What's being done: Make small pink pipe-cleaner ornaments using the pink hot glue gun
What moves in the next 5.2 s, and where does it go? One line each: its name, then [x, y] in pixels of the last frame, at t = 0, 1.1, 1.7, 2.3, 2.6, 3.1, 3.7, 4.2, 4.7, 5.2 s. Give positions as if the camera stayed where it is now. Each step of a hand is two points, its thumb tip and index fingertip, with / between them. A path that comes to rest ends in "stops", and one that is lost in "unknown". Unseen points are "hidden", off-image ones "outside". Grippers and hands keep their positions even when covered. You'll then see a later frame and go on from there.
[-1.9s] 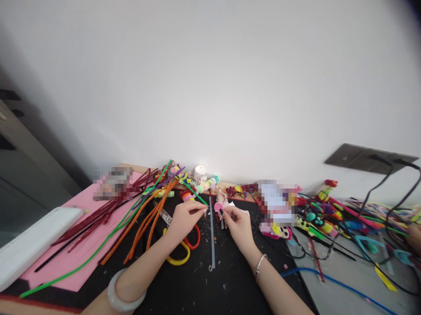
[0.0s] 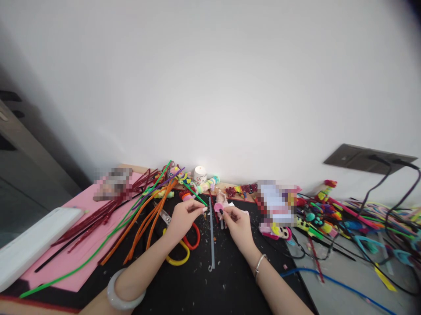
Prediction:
pink pipe-cleaner coil: [218, 207] [218, 208] [217, 208] [218, 208] [217, 208] [214, 212] [211, 213] [211, 218] [212, 219] [213, 225]
left hand: [206, 208]/[205, 210] [200, 201]/[201, 202] [195, 214]/[194, 221] [198, 214]/[191, 220] [206, 208]/[197, 218] [209, 212]/[214, 203] [214, 214]/[212, 210] [217, 217]/[211, 213] [218, 218]/[213, 215] [220, 226]/[213, 224]
right hand: [220, 208]/[220, 216] [220, 209]/[220, 217] [220, 209]/[221, 218] [219, 209]/[220, 217] [219, 209]/[220, 218] [216, 213]/[217, 220] [215, 216]/[213, 216] [219, 211]/[218, 216] stops

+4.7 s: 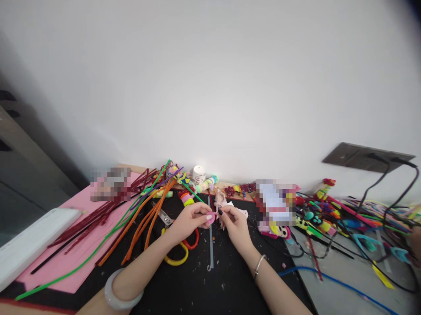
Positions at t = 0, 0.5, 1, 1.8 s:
pink pipe-cleaner coil: [210, 219] [211, 225] [206, 210] [200, 204]
left hand: [217, 218]/[211, 215] [219, 226]/[212, 224] [212, 209]/[205, 206] [204, 202]/[200, 200]
right hand: [218, 211]/[218, 214] [217, 211]/[219, 218] [232, 213]/[227, 200] [222, 209]/[223, 204]

